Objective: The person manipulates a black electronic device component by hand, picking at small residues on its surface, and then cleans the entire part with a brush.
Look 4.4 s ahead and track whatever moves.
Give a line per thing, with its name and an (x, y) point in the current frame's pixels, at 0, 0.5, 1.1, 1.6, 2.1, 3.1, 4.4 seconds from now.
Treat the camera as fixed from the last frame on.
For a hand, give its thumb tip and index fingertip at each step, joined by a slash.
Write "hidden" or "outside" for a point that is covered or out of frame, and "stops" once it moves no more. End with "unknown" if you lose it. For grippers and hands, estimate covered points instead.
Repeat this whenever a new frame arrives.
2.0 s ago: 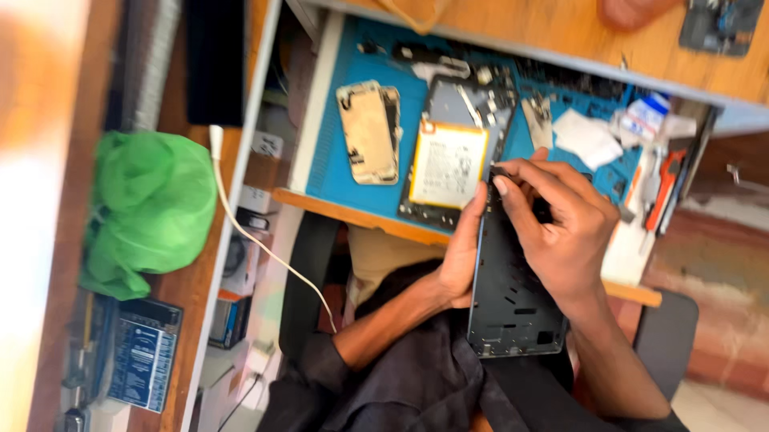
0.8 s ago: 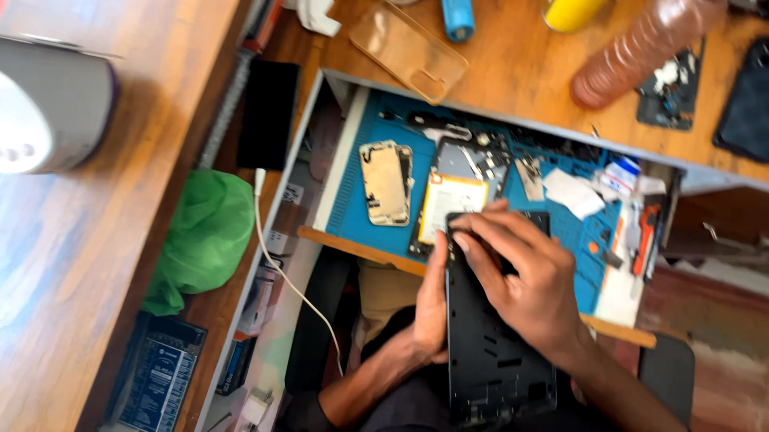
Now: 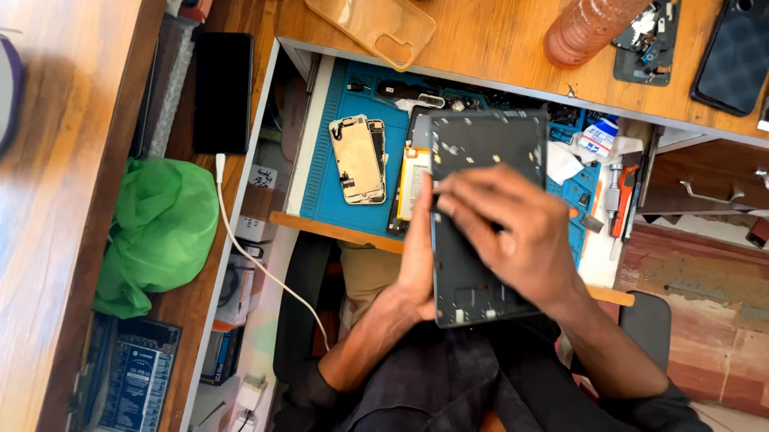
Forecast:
black tablet frame: (489, 217) (478, 188) (467, 172) (463, 172) (463, 171) (453, 155) (473, 164)
left hand: (418, 182)/(492, 197) (414, 156)/(473, 175) (399, 145)/(490, 149) (393, 133)/(489, 124) (399, 126)/(482, 123) (388, 121)/(467, 106) (407, 120)/(496, 120)
right hand: (448, 208)/(448, 189) (438, 202)/(439, 186) (430, 213)/(428, 197) (430, 237)/(429, 220) (429, 230)/(429, 211) (428, 251)/(418, 238) (453, 252)/(436, 247)

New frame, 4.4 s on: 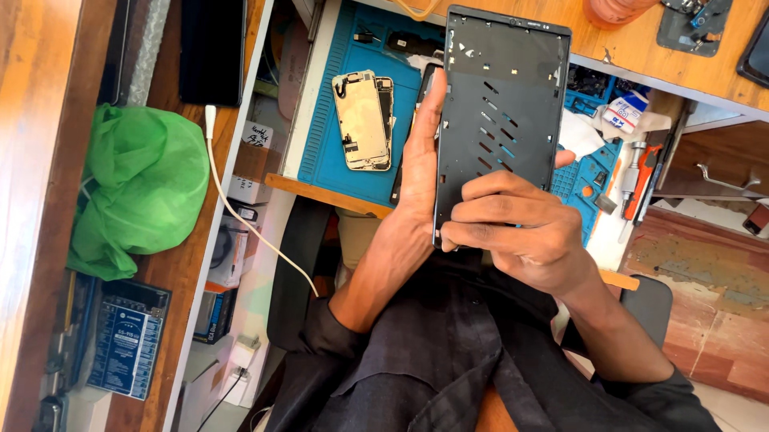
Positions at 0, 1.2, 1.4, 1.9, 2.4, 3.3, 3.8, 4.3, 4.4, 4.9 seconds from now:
black tablet frame: (497, 134) (470, 113) (453, 108) (449, 114) (452, 110) (449, 110) (503, 173) (497, 176) stops
small dark scraper piece: hidden hidden (486, 255) (463, 248) (465, 226) (492, 206) (488, 70) (477, 71) (475, 75) (470, 94)
left hand: (426, 80)/(529, 84) (393, 65)/(502, 69) (367, 76)/(479, 76) (375, 89)/(469, 83) (374, 87)/(475, 72) (367, 87)/(479, 89) (433, 157)/(485, 170) (447, 159)/(495, 152) (449, 160)/(494, 153) (442, 154)/(498, 170)
right hand: (467, 232)/(451, 225) (472, 240)/(468, 224) (468, 238)/(459, 220) (468, 232)/(454, 220) (473, 219)/(464, 206) (499, 199)/(507, 186) (496, 88)/(508, 64) (485, 87)/(497, 77) (484, 88)/(493, 77) (473, 99)/(483, 90)

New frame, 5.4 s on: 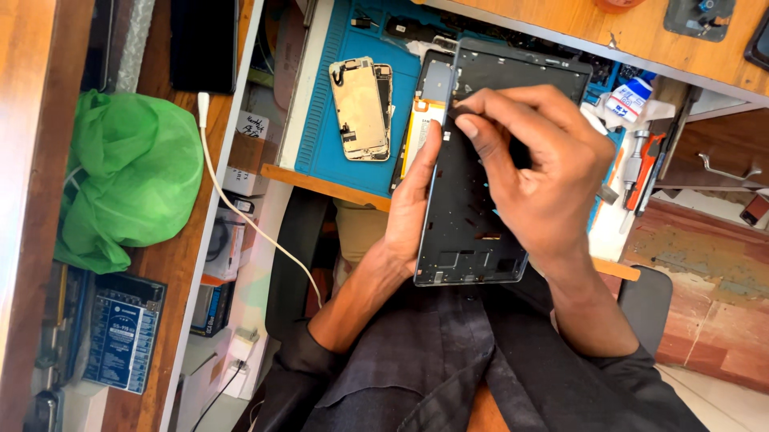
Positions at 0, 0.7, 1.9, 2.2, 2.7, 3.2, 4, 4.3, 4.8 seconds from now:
black tablet frame: (495, 168) (496, 176) (483, 173) (490, 169) (481, 165) (466, 159) (463, 135) (485, 154) (479, 157)
small dark scraper piece: (457, 113) (489, 60) (440, 117) (456, 110) (436, 133) hidden hidden (476, 52) (456, 44)
left hand: (428, 132)/(486, 141) (433, 148)/(486, 151) (415, 132)/(472, 133) (424, 132)/(475, 137) (415, 126)/(467, 134) (392, 115)/(479, 117) (395, 89)/(481, 99) (408, 125)/(474, 116) (424, 118)/(470, 124)
right hand: (467, 113)/(480, 97) (493, 75)/(514, 57) (444, 128)/(454, 105) (463, 114)/(473, 97) (450, 144)/(455, 123) (419, 226)/(416, 203) (439, 212)/(429, 204) (481, 64)/(488, 35) (468, 61)/(471, 39)

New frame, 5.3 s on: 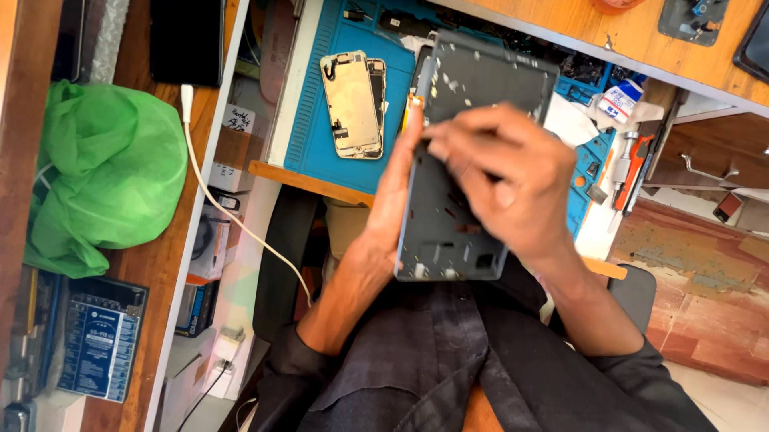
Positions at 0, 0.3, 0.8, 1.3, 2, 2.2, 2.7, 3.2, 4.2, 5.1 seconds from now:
black tablet frame: (472, 162) (487, 162) (485, 179) (480, 174) (476, 183) (478, 179) (481, 188) (473, 182) (470, 155) (477, 144)
small dark scraper piece: (425, 142) (472, 136) (492, 57) (470, 72) (439, 129) (451, 112) (462, 112) hidden hidden hidden
left hand: (407, 117)/(461, 123) (418, 113)/(478, 124) (427, 132)/(506, 136) (423, 129)/(493, 135) (415, 132)/(483, 139) (419, 137)/(480, 144) (424, 143)/(474, 150) (418, 131)/(468, 140) (406, 94)/(480, 101) (436, 165)/(497, 163)
right hand: (445, 149)/(439, 135) (476, 144)/(487, 118) (503, 75)/(517, 56) (480, 85)/(488, 70) (449, 133)/(456, 119) (458, 126)/(464, 115) (459, 124)/(466, 110) (434, 177)/(438, 159) (433, 204)/(427, 184) (573, 89)/(565, 87)

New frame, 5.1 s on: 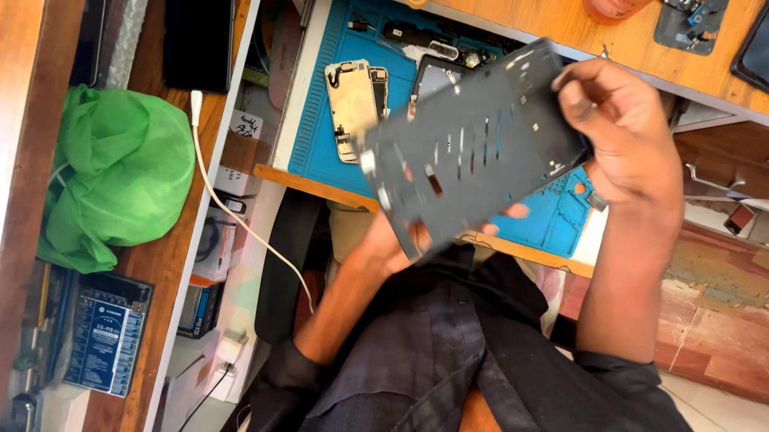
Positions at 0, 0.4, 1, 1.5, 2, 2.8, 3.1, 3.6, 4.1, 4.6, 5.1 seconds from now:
black tablet frame: (473, 149) (488, 143) (515, 168) (515, 176) (523, 181) (525, 184) (539, 183) (532, 185) (522, 182) (522, 191) (525, 197)
small dark scraper piece: hidden (601, 84) (427, 118) (437, 116) hidden hidden hidden hidden hidden hidden (491, 140)
left hand: (433, 168)/(493, 167) (493, 236)/(376, 94) (506, 244)/(399, 102) (499, 243)/(410, 104) (498, 248)/(429, 108) (491, 247)/(439, 105) (503, 250)/(448, 105) (493, 255)/(453, 102) (484, 248)/(447, 105) (485, 254)/(451, 113) (497, 263)/(458, 111)
right hand: (566, 94)/(559, 93) (603, 95)/(602, 93) (438, 128)/(445, 104) (442, 126)/(451, 108) (450, 174)/(447, 156) (455, 206)/(446, 185) (464, 204)/(459, 184) (460, 225)/(448, 208) (457, 221)/(441, 207) (462, 234)/(445, 221) (498, 148)/(504, 128)

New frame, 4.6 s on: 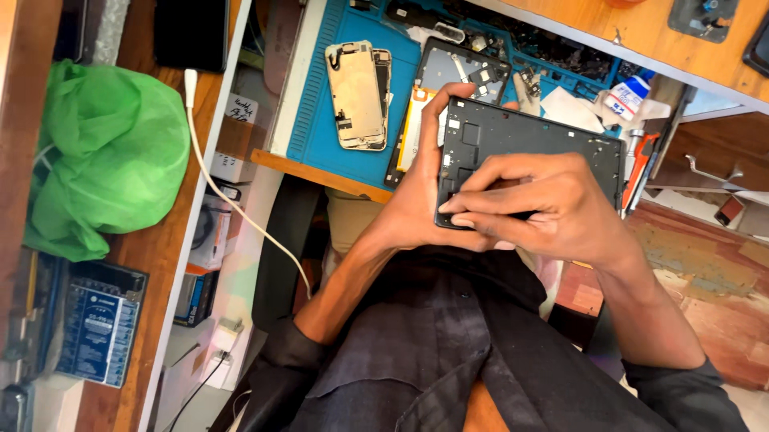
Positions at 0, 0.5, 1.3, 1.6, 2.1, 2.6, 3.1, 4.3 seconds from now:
black tablet frame: (531, 179) (535, 185) (530, 191) (532, 181) (536, 190) (523, 184) (513, 180) (511, 170)
small dark scraper piece: hidden (501, 125) (472, 116) hidden hidden hidden hidden hidden
left hand: (491, 244)/(458, 96) (504, 254)/(466, 94) (503, 258)/(462, 100) (493, 243)/(453, 93) (486, 256)/(464, 88) (481, 249)/(451, 95) (474, 245)/(446, 97) (490, 238)/(422, 84)
right hand: (468, 224)/(451, 210) (508, 134)/(516, 112) (482, 128)/(492, 115) (455, 183)/(451, 163) (460, 228)/(450, 215) (450, 229)/(434, 211) (444, 215)/(429, 203) (450, 183)/(438, 167)

